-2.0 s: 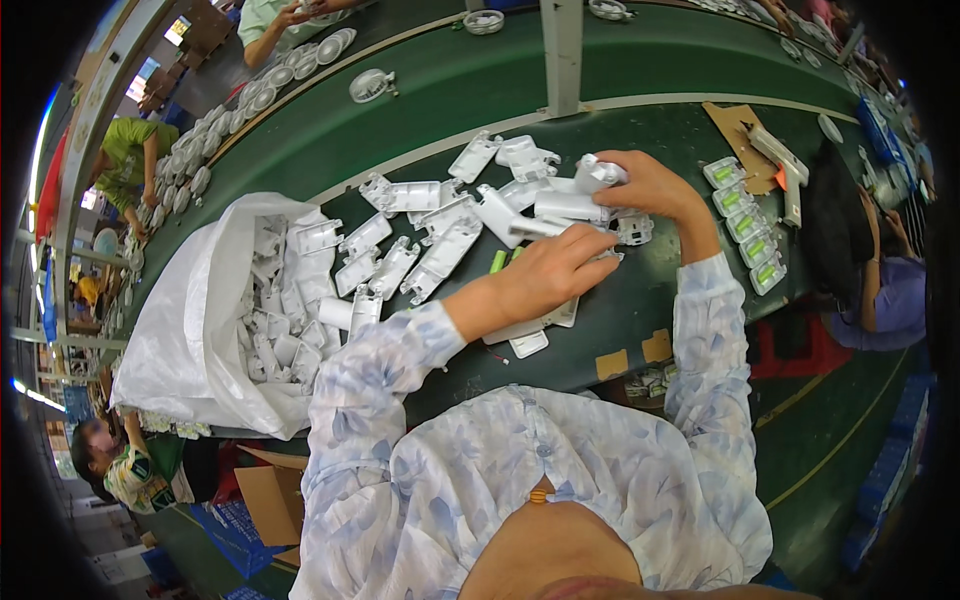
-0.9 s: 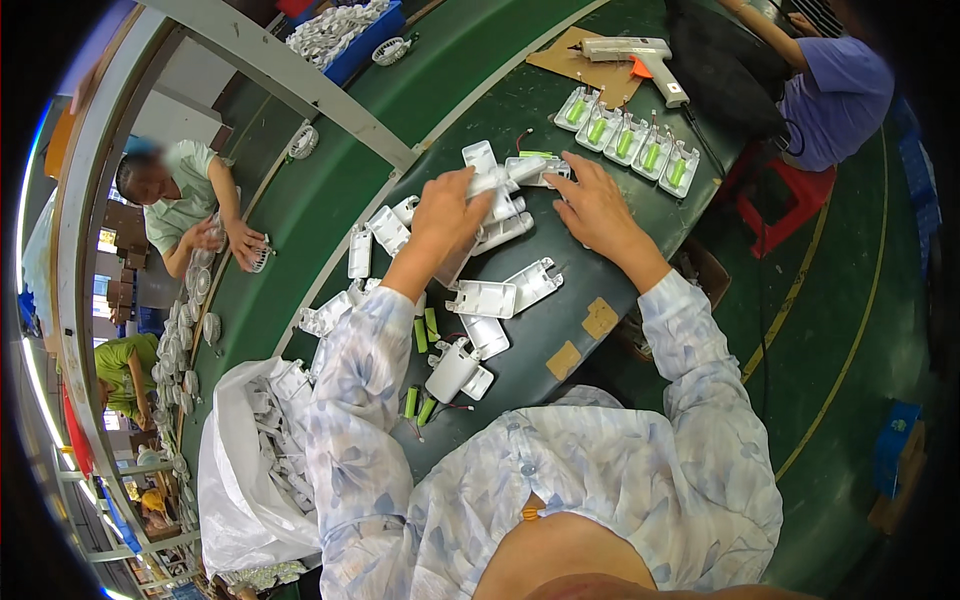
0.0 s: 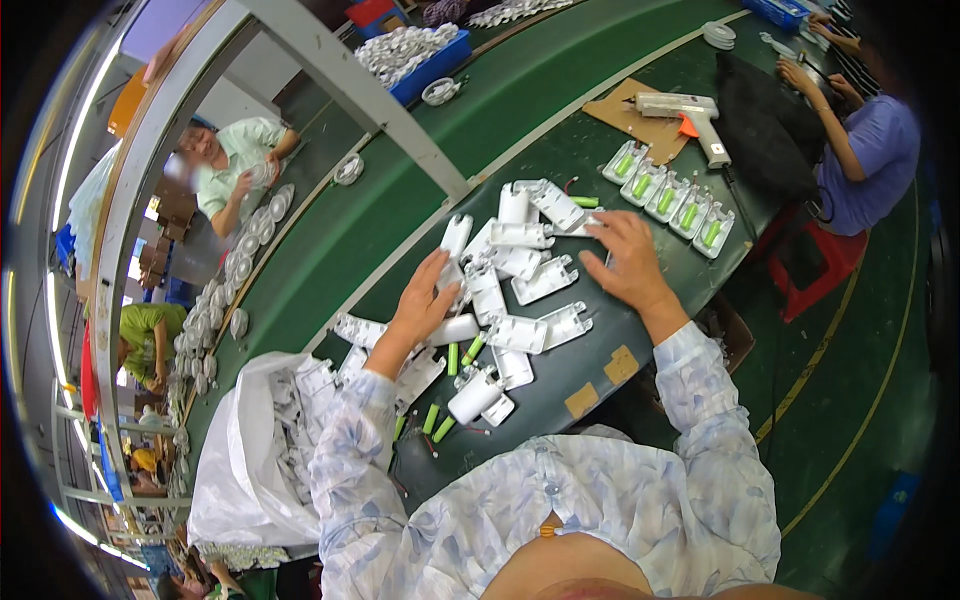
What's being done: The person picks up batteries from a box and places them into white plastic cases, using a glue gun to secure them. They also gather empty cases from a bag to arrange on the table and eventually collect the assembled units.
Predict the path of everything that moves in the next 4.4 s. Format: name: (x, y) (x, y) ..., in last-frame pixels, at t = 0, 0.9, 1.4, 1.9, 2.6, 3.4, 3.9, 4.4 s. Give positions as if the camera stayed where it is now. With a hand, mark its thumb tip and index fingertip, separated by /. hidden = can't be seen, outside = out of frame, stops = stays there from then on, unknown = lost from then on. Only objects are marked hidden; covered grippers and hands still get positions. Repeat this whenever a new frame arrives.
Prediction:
left hand: (455, 288)/(444, 254) (346, 347)/(335, 338) (351, 410)/(327, 388) (349, 477)/(299, 443) (353, 453)/(320, 419) (372, 382)/(365, 354) (516, 240)/(497, 190) (531, 249)/(547, 204)
right hand: (587, 257)/(592, 230) (507, 425)/(476, 406) (465, 421)/(446, 414) (463, 453)/(440, 446) (460, 451)/(441, 443) (537, 370)/(524, 360) (604, 276)/(621, 222) (606, 271)/(616, 219)

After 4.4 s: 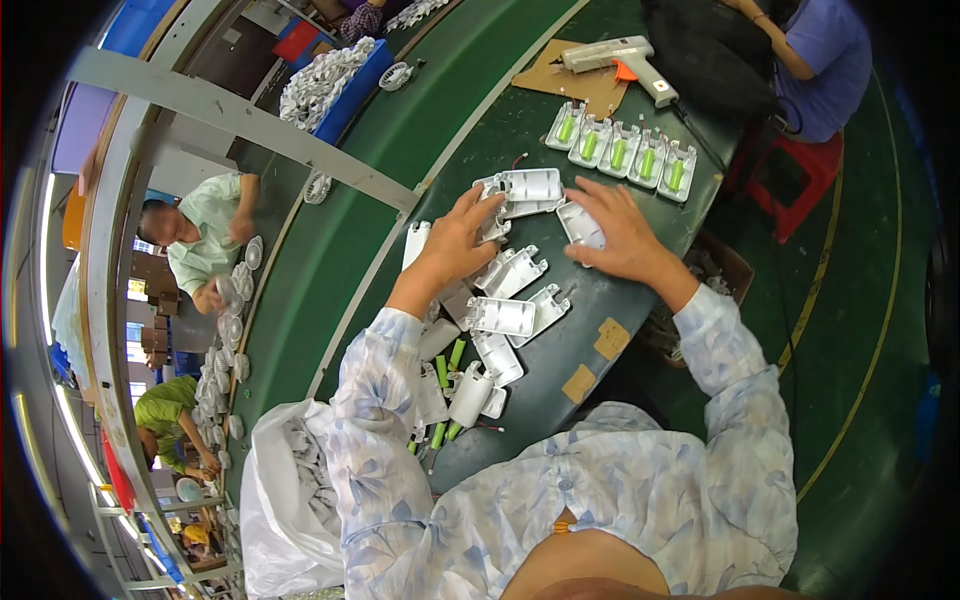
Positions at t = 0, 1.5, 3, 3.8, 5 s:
white plastic case: hidden (534, 208) hidden (494, 194) (496, 202)
white plastic case: (581, 225) (588, 255) stops
white plastic case: hidden hidden (558, 214) (541, 202) hidden
left hand: (497, 246)/(502, 196) (454, 181)/(439, 152) (520, 211)/(516, 203) (478, 215)/(482, 205) (332, 262)/(320, 249)
right hand: (578, 249)/(575, 192) (589, 180)/(574, 174) (601, 223)/(593, 202) (575, 214)/(570, 210) (638, 247)/(632, 210)

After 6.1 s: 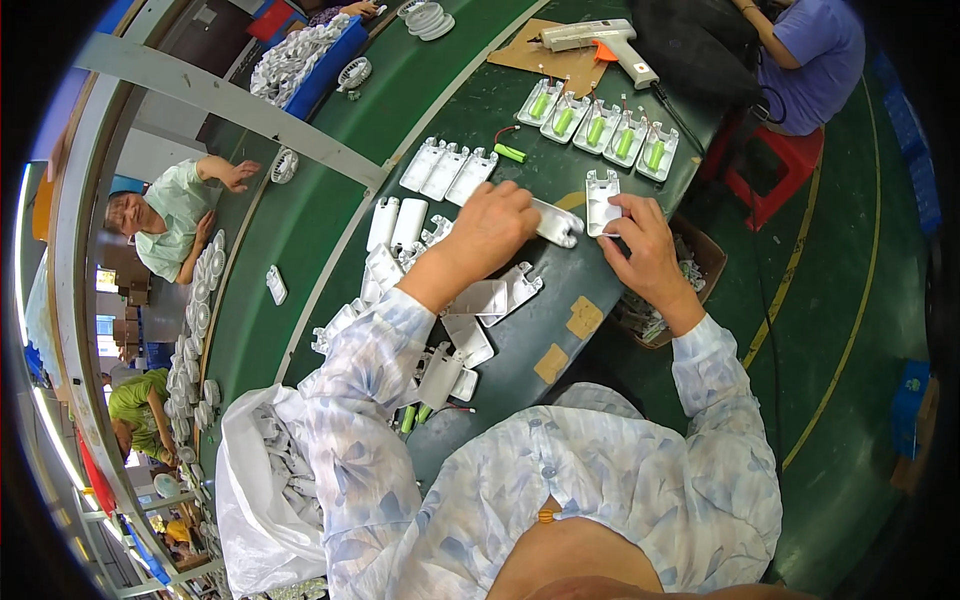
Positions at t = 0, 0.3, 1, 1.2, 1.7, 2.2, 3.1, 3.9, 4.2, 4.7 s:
white plastic case: (552, 223) (511, 176) (496, 185) stops
white plastic case: (602, 202) (560, 200) (524, 194) stops
white plastic case: hidden (481, 299) (481, 299) (483, 300) (559, 216) (556, 204) stops
white plastic case: (518, 286) (518, 286) (515, 299) (514, 302) (587, 243) (589, 216) stops
white plastic case: hidden hidden hidden hidden (486, 292) (527, 286) (630, 210) (620, 226) stops
white plastic case: hidden hidden hidden hidden hidden hidden (452, 262) (495, 280) (499, 278) (462, 254)
white plastic case: hidden hidden hidden hidden hidden hidden hidden (458, 235) (458, 236) (491, 281)
left hand: (527, 232)/(523, 228) (520, 200)/(504, 200) (460, 266)/(472, 249) (465, 284)/(459, 260) (473, 305)/(462, 295) (515, 290)/(492, 302) (431, 271)/(425, 261) (444, 256)/(440, 229) (459, 259)/(444, 235) (441, 303)/(426, 300)
right hand: (608, 240)/(616, 232) (563, 237)/(568, 231) (522, 267)/(505, 255) (519, 268)/(514, 267) (599, 213)/(592, 212) (583, 267)/(574, 241) (609, 241)/(627, 233) (520, 290)/(504, 276) (524, 292)/(517, 284) (502, 295)/(490, 275)

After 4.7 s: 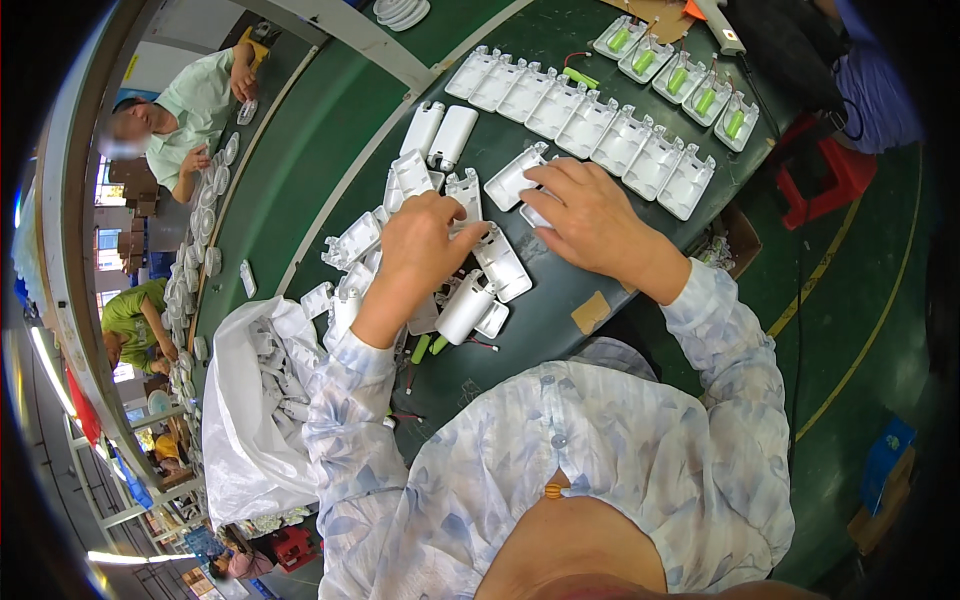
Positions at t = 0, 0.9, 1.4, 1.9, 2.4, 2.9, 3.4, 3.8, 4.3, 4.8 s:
white plastic case: (537, 210) (523, 194) stops
white plastic case: hidden hidden hidden hidden hidden hidden (558, 212) (574, 203) (583, 185) (583, 185)
white plastic case: (451, 136) (461, 121) (458, 149) (471, 159) stops
white plastic case: (422, 130) (422, 130) (422, 130) (424, 126) (447, 140) stops
white plastic case: hidden hidden hidden hidden (414, 193) (407, 128) (429, 120) stops
white plastic case: hidden hidden hidden hidden hidden (399, 190) (398, 182) (382, 146) (602, 223) (615, 209)
left hand: (474, 226)/(457, 219) (470, 140)/(447, 122) (459, 170)/(449, 143) (424, 140)/(402, 126) (414, 181)/(425, 167) (399, 122)/(397, 114) (389, 186)/(390, 172) (365, 147)/(365, 123) (579, 223)/(584, 204) (454, 208)/(444, 198)
right hand: (546, 227)/(537, 203) (534, 227)/(526, 215) (557, 223)/(551, 216) (558, 216)/(552, 208) (559, 215)/(553, 208) (557, 213)/(552, 204) (579, 197)/(563, 185) (612, 232)/(599, 221) (659, 228)/(654, 215) (532, 245)/(519, 230)

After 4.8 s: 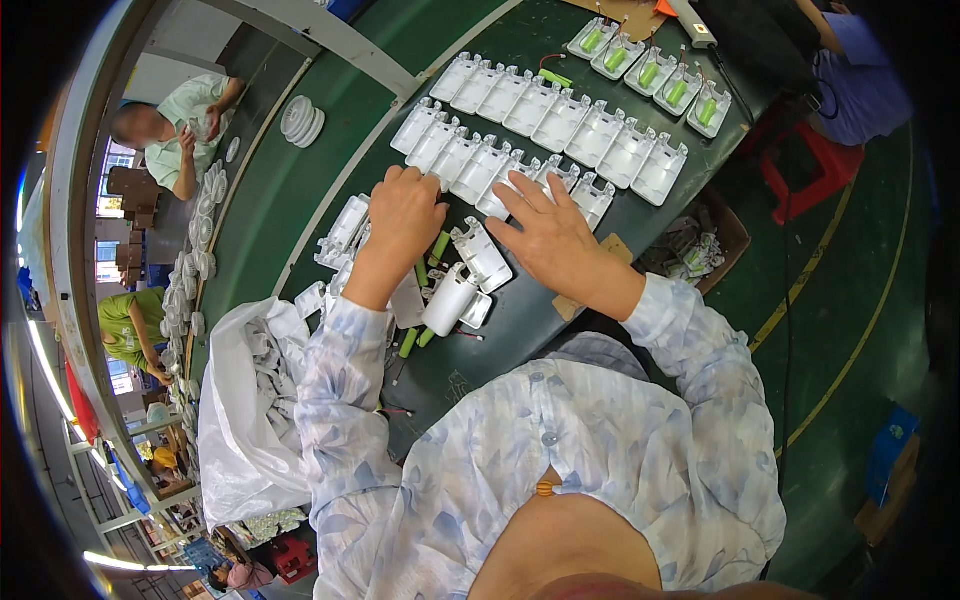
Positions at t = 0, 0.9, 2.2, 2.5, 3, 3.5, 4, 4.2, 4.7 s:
left hand: (440, 207)/(431, 197) (428, 169)/(418, 165) (324, 569)/(321, 564) (461, 538)/(435, 537) (476, 497)/(454, 498) (429, 518)/(428, 532) (424, 508)/(422, 518) (434, 493)/(425, 501) (455, 485)/(423, 488)
right hand: (513, 237)/(501, 224) (507, 223)/(487, 202) outside (481, 68)/(457, 59) (497, 87)/(476, 77) (510, 81)/(493, 68) (499, 65)/(480, 53) (496, 71)/(477, 62) (512, 59)/(490, 45)

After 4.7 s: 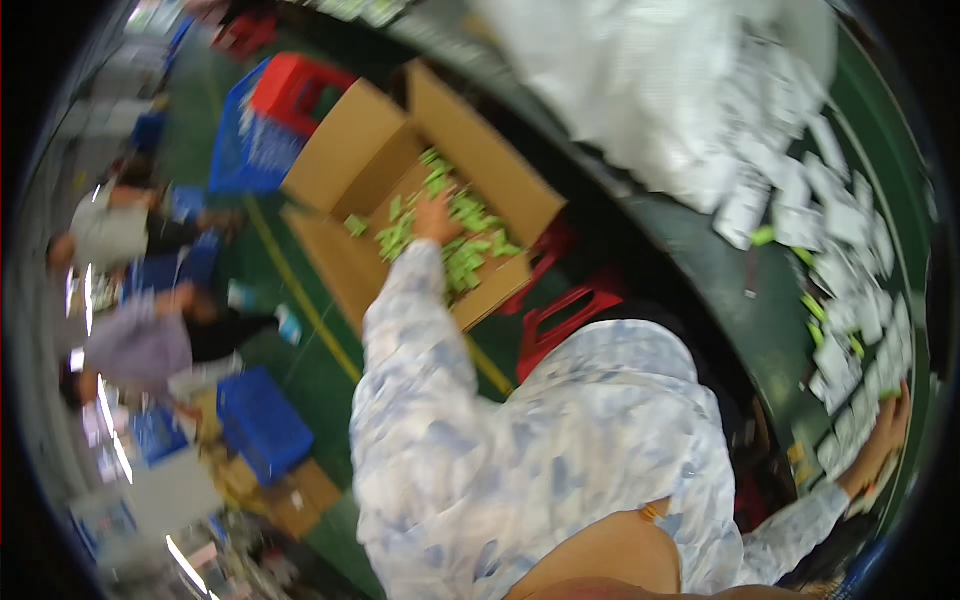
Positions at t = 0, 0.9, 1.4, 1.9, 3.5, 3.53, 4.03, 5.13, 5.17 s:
bunch of green batteries: (441, 217) (417, 235) (295, 190) (863, 171) (841, 290) stops
left hand: (463, 229)/(447, 186) (392, 206)/(389, 202) (269, 177)/(264, 169) (791, 75)/(789, 47) (888, 285)/(891, 279) (886, 279)/(888, 272) (862, 345)/(873, 330) (884, 362)/(888, 357) (881, 362)/(886, 357)
right hand: (894, 396)/(904, 379) (871, 345)/(885, 337) (849, 386)/(859, 372) (823, 437)/(833, 430) (846, 494)/(846, 499) (849, 489)/(848, 496) (864, 511)/(860, 513) (866, 490)/(864, 489) (865, 490)/(864, 489)

